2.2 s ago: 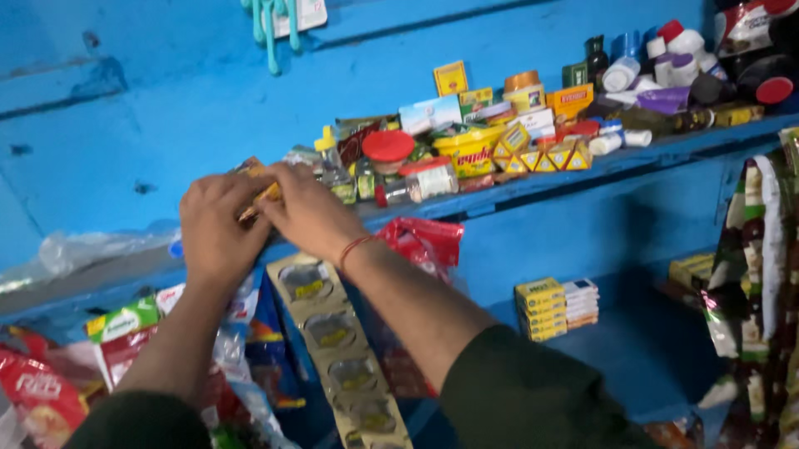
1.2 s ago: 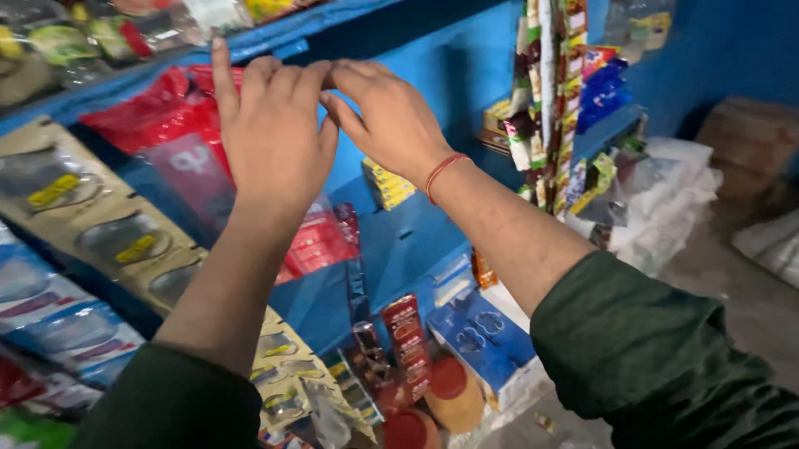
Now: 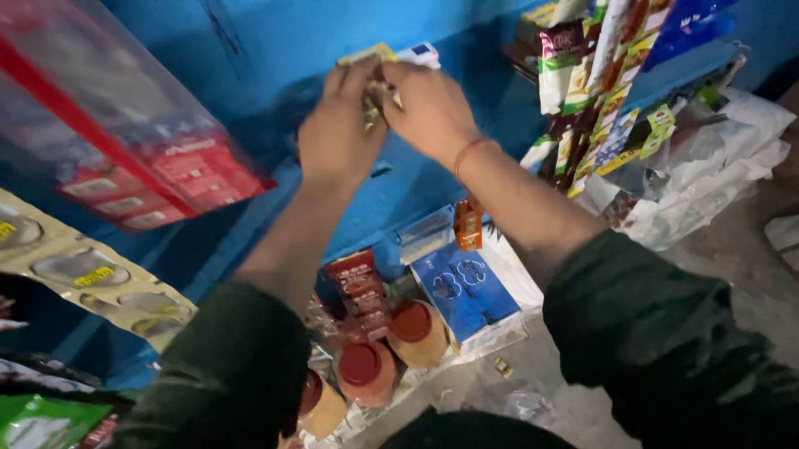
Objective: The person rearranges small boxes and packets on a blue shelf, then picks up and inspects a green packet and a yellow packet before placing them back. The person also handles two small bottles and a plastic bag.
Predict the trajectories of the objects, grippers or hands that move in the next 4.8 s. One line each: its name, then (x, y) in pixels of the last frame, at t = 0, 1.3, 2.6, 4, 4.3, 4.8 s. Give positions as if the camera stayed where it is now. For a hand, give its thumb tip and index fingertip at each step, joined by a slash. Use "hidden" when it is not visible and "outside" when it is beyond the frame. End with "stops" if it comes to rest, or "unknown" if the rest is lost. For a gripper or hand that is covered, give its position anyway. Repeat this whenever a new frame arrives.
stack of yellow No.1 soap boxes: (370, 62) (370, 62) (370, 62) (392, 71) (385, 69) (385, 83)
left hand: (381, 113)/(374, 56) (396, 170)/(368, 120) (404, 187)/(377, 137) (372, 113)/(347, 75) (370, 95)/(346, 78) (375, 136)/(366, 122)
right hand: (377, 93)/(383, 81) (387, 155)/(390, 148) (395, 171)/(398, 147) (389, 112)/(405, 72) (381, 119)/(396, 79) (382, 134)/(397, 102)

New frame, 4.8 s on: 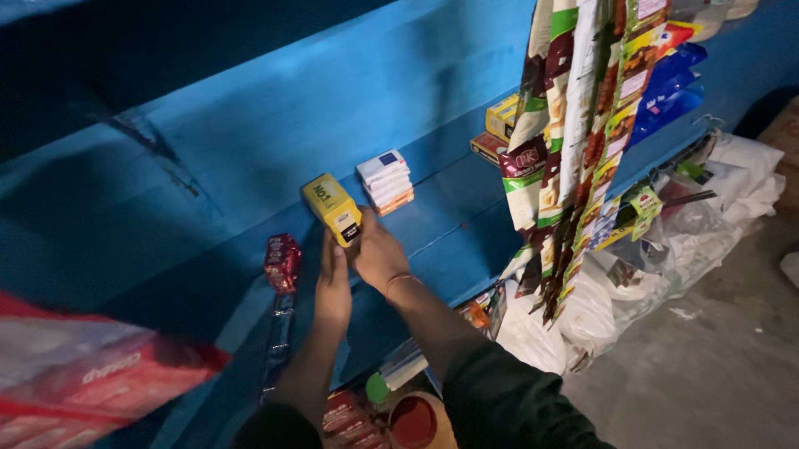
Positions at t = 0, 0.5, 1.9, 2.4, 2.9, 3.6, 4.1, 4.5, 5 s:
stack of yellow No.1 soap boxes: (333, 210) (305, 220) (300, 235) (300, 235) (300, 235) (298, 231) (308, 232) (313, 239) (284, 255)
small white soap bar: (381, 165) (381, 165) (361, 172) (324, 229) (324, 229) hidden hidden hidden hidden
small white soap bar: (386, 177) (386, 177) (366, 184) (339, 220) (336, 223) hidden hidden hidden hidden
small white soap bar: (390, 186) (390, 186) (370, 193) (352, 210) (348, 212) hidden hidden hidden hidden
small white soap bar: (392, 193) (392, 193) (374, 202) (369, 198) hidden hidden hidden hidden hidden
left hand: (336, 247)/(328, 228) (323, 255)/(298, 238) (372, 274)/(337, 236) (374, 269)/(347, 237) (366, 272)/(349, 243) (341, 266)/(312, 242) (322, 230)/(290, 195) (324, 235)/(284, 188) (293, 255)/(259, 202)
right hand: (345, 242)/(358, 206) (325, 254)/(328, 218) (375, 210)/(378, 154) (370, 215)/(376, 161) (352, 240)/(347, 195) (333, 242)/(315, 211) (327, 230)/(314, 204) (336, 234)/(322, 203) (343, 236)/(348, 204)

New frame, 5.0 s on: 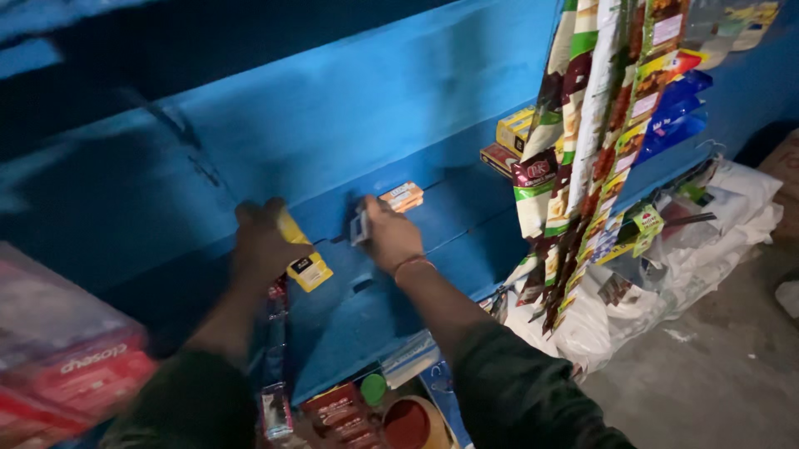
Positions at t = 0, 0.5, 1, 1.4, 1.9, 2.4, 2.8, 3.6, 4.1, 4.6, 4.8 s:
stack of yellow No.1 soap boxes: (301, 252) (297, 262) (295, 269) (291, 273) (293, 272) (290, 258) (289, 260) (249, 270) (245, 272) (258, 277) (230, 260)
small white soap bar: hidden hidden (343, 249) (314, 258) (308, 268) stops
small white soap bar: hidden hidden hidden hidden (365, 256) (317, 257) (317, 257) (286, 273) (272, 275) (293, 274) (293, 274)
small white soap bar: hidden hidden (409, 267) (409, 267) (409, 267) (409, 267) (409, 267) (409, 267) (409, 267) (431, 275) (404, 273)
left hand: (308, 253)/(280, 200) (303, 264)/(280, 210) (302, 266)/(281, 209) (292, 272)/(279, 214) (296, 281)/(278, 214) (295, 267)/(278, 207) (297, 270)/(279, 210) (264, 285)/(202, 223) (244, 294)/(212, 237) (259, 297)/(231, 234) (289, 288)/(278, 232)
right hand: (358, 238)/(366, 207) (375, 253)/(401, 217) (343, 271)/(345, 252) (330, 270)/(321, 262) (369, 271)/(362, 253) (338, 260)/(323, 240) (323, 281)/(319, 250) (298, 298)/(288, 267) (296, 299)/(284, 258) (376, 278)/(385, 253) (389, 273)/(396, 248)

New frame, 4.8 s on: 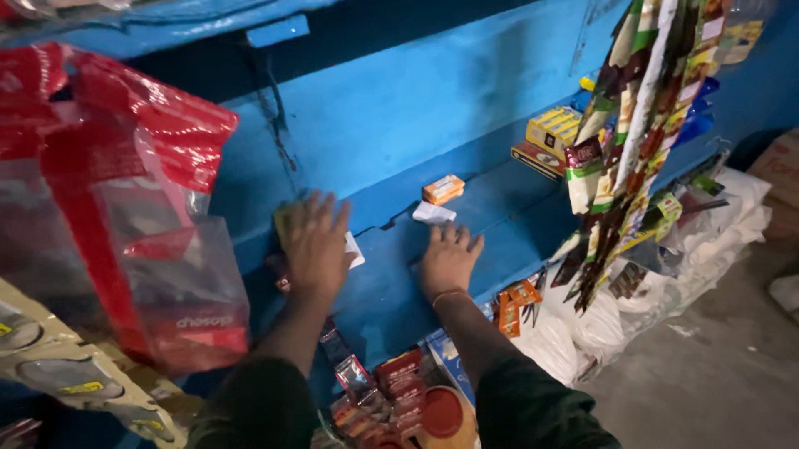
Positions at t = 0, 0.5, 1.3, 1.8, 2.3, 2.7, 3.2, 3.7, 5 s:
small white soap bar: (445, 249) (382, 246) (333, 240) stops
small white soap bar: (433, 213) (433, 213) (433, 213) (433, 213) (427, 205) (414, 200) (384, 227) (320, 236) (297, 258)
left hand: (351, 256)/(344, 204) (358, 261)/(361, 241) (326, 251)/(320, 224) (377, 254)/(367, 226) (413, 255)/(386, 227) (388, 243)/(380, 227) (391, 246)/(383, 237) (336, 244)/(314, 245) (416, 204)/(416, 208)
right hand: (433, 248)/(439, 226) (383, 259)/(391, 239) (337, 259)/(333, 230) (376, 243)/(375, 221) (403, 242)/(412, 209) (409, 209)/(414, 199) (389, 242)/(387, 228) (357, 242)/(345, 228) (426, 198)/(430, 176)

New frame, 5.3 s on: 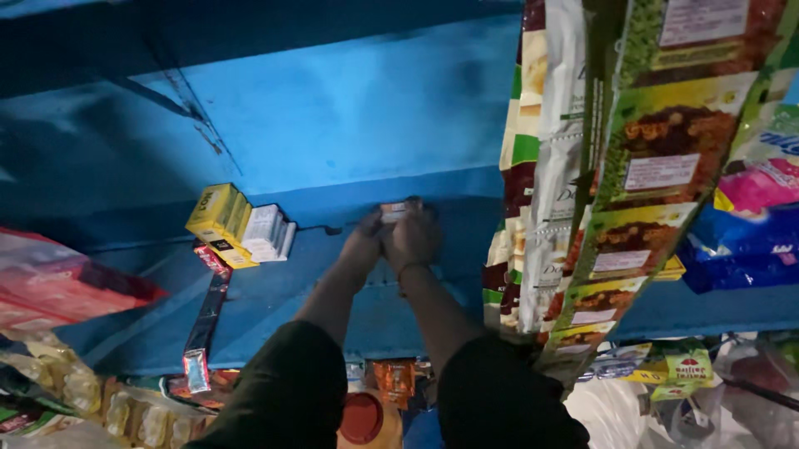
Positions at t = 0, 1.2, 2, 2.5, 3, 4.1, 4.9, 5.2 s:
small white soap bar: (263, 238) hidden hidden hidden (251, 209) hidden hidden hidden
small white soap bar: (261, 224) (261, 224) (265, 208) (273, 222) (280, 212) (268, 212) (259, 217) (260, 218)
stack of orange soap bars: (396, 212) (305, 231) (287, 230) (289, 226) (276, 236) (284, 223) stops
left hand: (387, 222)/(401, 215) (291, 240)/(282, 223) (262, 241)/(260, 241) (249, 225)/(249, 211) (246, 224)/(245, 213) (258, 248)/(256, 243) (262, 249)/(262, 251) (261, 251)/(271, 229)
right hand: (390, 225)/(408, 203) (314, 239)/(327, 233) (292, 252)/(291, 232) (283, 263)/(292, 220) (280, 259)/(290, 207) (277, 270)/(282, 224) (281, 273)/(289, 236) (276, 272)/(276, 244)

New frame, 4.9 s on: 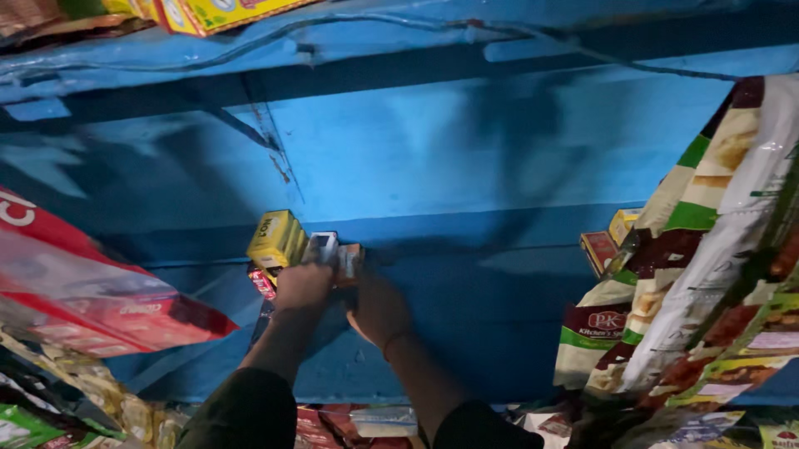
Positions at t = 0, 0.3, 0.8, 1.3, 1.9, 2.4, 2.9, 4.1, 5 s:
small white soap bar: (321, 247) (323, 248) (322, 252) (320, 255) (316, 264) stops
left hand: (326, 280)/(324, 282) (326, 282)/(336, 259) (328, 276)/(335, 258) (326, 279)/(335, 253) (344, 308)/(326, 283) (345, 301)/(324, 280) (339, 306)/(331, 268) (343, 315)/(336, 302) (338, 315)/(326, 288)
right hand: (347, 306)/(356, 268) (346, 305)/(347, 276) (354, 298)/(348, 291) (351, 307)/(344, 292) (350, 305)/(357, 288) (355, 297)/(361, 279) (348, 302)/(339, 277) (349, 305)/(353, 292) (342, 307)/(347, 296)

